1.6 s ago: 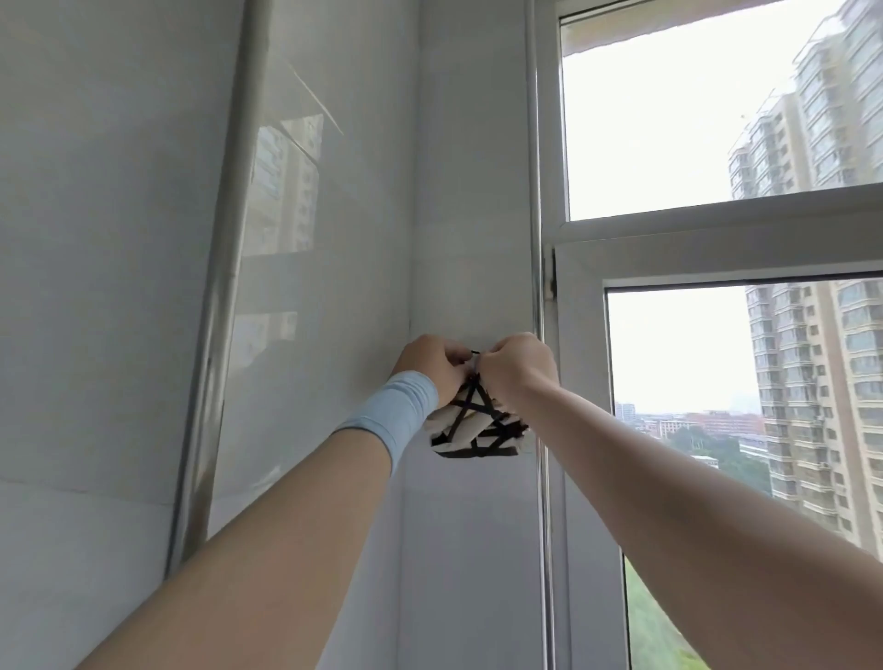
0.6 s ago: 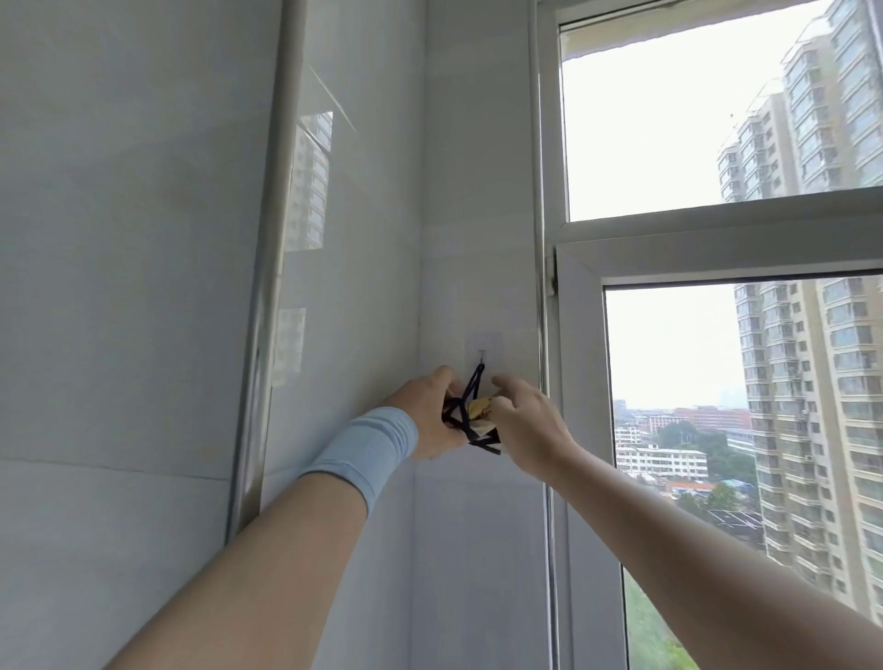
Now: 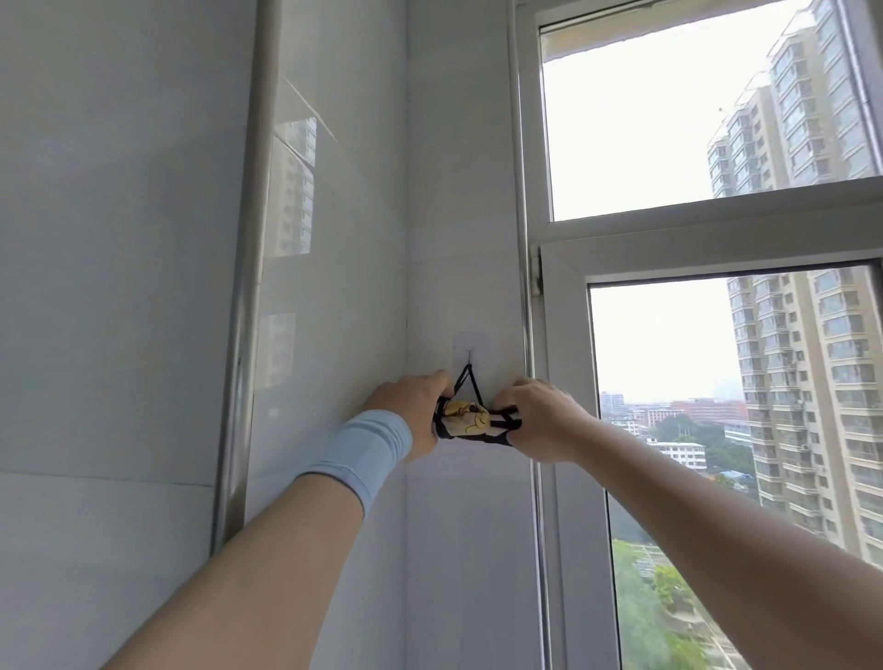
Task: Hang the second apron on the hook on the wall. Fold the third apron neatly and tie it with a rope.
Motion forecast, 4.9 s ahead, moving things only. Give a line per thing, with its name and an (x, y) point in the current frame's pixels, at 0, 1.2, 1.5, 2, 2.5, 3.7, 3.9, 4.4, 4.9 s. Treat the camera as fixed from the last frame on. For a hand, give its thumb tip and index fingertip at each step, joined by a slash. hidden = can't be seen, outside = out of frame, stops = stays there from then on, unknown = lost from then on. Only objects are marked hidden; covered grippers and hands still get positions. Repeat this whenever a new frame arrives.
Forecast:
bundled apron with black straps: (473, 421) (461, 432) (462, 434) (461, 436) (463, 425) stops
left hand: (434, 425)/(448, 390) (424, 406)/(447, 399) (426, 410)/(450, 394) (442, 423)/(449, 399) (475, 482)/(474, 481) outside outside outside outside
right hand: (515, 426)/(486, 405) (502, 431)/(469, 405) (497, 416)/(468, 399) (497, 424)/(471, 378) (525, 502)/(512, 498) outside outside outside outside

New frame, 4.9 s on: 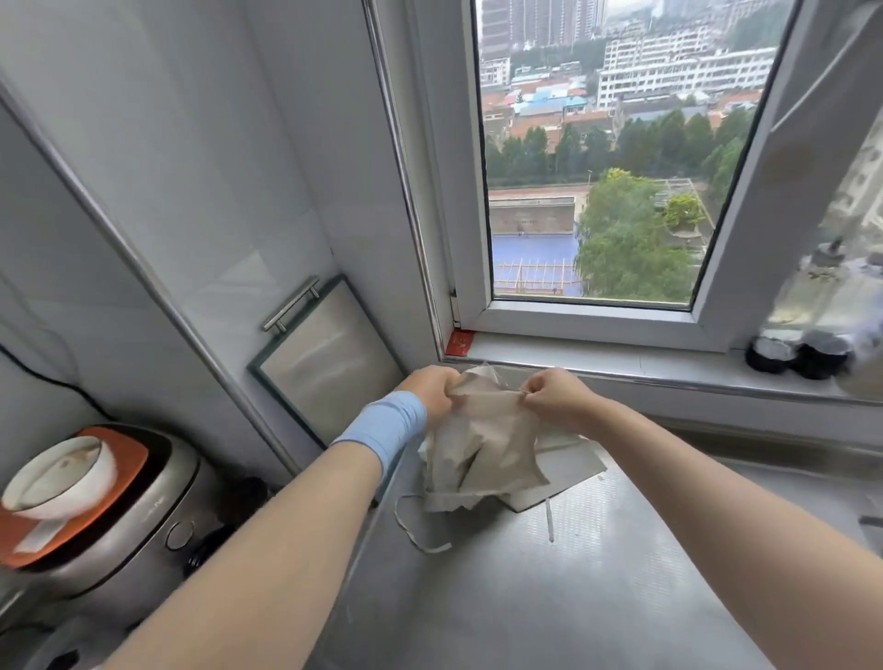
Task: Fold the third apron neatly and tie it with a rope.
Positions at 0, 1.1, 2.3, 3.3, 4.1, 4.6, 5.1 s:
beige apron with COOKING print: (486, 445) outside outside (572, 583) (567, 557) (579, 582) (581, 574)
left hand: (460, 396)/(458, 407) (305, 460)/(340, 453) unknown
right hand: (534, 405)/(527, 415) (603, 249)/(649, 343) unknown

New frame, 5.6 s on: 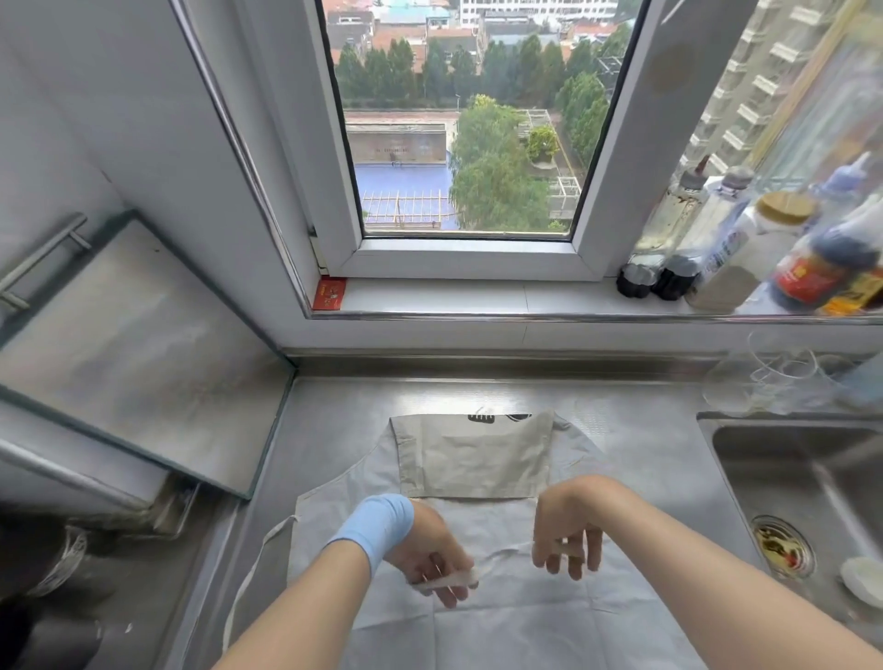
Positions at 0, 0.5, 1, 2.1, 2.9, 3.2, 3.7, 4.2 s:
beige apron with COOKING print: (490, 566) (489, 559) (494, 533) (485, 521) (491, 530) (478, 549) (462, 583) (470, 597)
left hand: (470, 566)/(471, 588) (421, 433)/(405, 414) (402, 404)/(396, 398) (440, 456)/(416, 425) (376, 516)/(367, 472) (328, 513)/(322, 478) (279, 582)/(278, 576) outside/(275, 666)
right hand: (549, 559)/(552, 569) (543, 412)/(552, 433) (548, 389)/(549, 401) (510, 439)/(516, 405) (410, 497)/(415, 452) (402, 496)/(415, 466) (385, 651)/(390, 570) outside/(402, 596)

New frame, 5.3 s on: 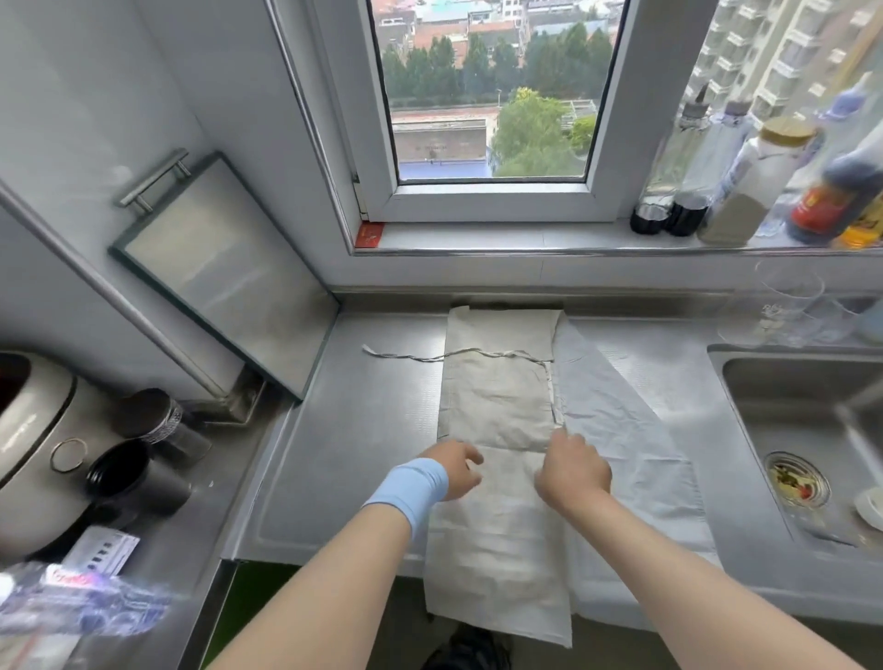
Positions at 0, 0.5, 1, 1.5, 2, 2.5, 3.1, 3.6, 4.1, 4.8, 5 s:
beige apron with COOKING print: (538, 470) (527, 430) (520, 426) (514, 412) (520, 420) (516, 427) (518, 443) (522, 446) (523, 458) (526, 474) (521, 469)
left hand: (477, 474)/(481, 460) (457, 393)/(468, 372) (461, 378)/(464, 357) (437, 312)/(448, 301) (479, 372)/(467, 333) (468, 403)/(452, 372) (501, 457)/(481, 404) (531, 487)/(534, 462) (566, 563)/(553, 500) (540, 562)/(545, 517) (545, 561)/(547, 525)
right hand: (544, 463)/(555, 446) (513, 378)/(503, 349) (492, 360)/(491, 365) (517, 334)/(516, 340) (484, 371)/(494, 342) (494, 405)/(504, 381) (520, 448)/(535, 419) (575, 471)/(579, 440) (638, 541)/(687, 527) (678, 595)/(685, 593) (651, 540)/(660, 564)

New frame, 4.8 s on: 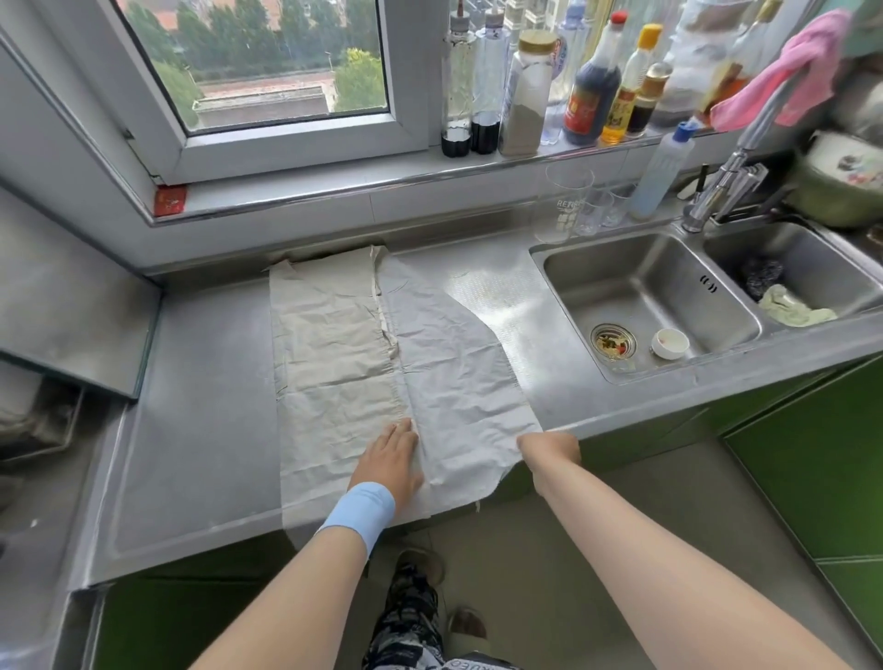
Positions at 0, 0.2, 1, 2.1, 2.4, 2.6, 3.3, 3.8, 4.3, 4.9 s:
beige apron with COOKING print: (389, 394) (377, 387) (331, 399) (331, 377) (337, 366) (336, 356) (337, 335) (342, 348) (322, 353) (337, 367)
left hand: (416, 464)/(415, 426) (419, 461)/(418, 432) (285, 473)/(276, 474) (185, 312)/(194, 302) (278, 298)/(283, 291) (327, 272)/(325, 264) (344, 235)/(349, 242) (326, 317)/(316, 295) (281, 339)/(273, 318) (323, 398)/(321, 383)
right hand: (527, 446)/(535, 444) (490, 405)/(497, 419) (370, 423)/(368, 409) (334, 324)/(324, 321) (348, 295)/(339, 294) (370, 271)/(371, 268) (359, 269)/(364, 279) (350, 276)/(352, 251) (321, 323)/(331, 296) (343, 379)/(348, 352)

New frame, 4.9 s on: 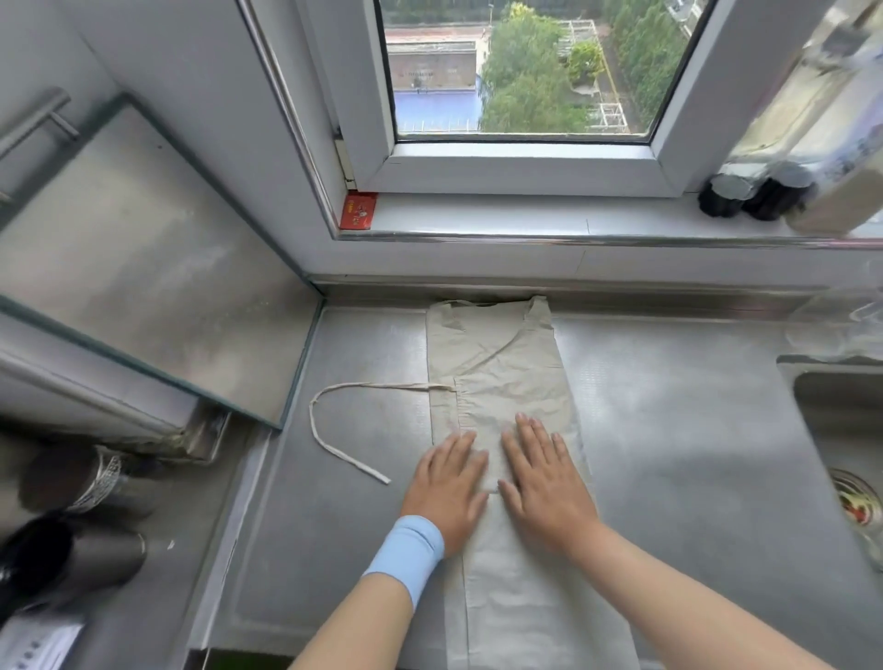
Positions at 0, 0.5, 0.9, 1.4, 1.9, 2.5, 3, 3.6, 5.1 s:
beige apron with COOKING print: (499, 463) (517, 498) (520, 518) (554, 550) (530, 471) (530, 467) (522, 453) (521, 453) (531, 483)
left hand: (481, 509)/(476, 475) (531, 623)/(525, 570) outside/(521, 626) (502, 550)/(488, 554) (522, 538)/(520, 507) (475, 440)/(470, 412) (527, 511)/(528, 461) (526, 572)/(513, 507) (466, 471)/(452, 437)
right hand: (505, 484)/(512, 441) (581, 627)/(566, 564) outside/(587, 659) (604, 527)/(607, 528) (603, 515)/(596, 475) (592, 442)/(584, 445) (551, 526)/(549, 466) (565, 527)/(551, 489) (579, 454)/(579, 446)

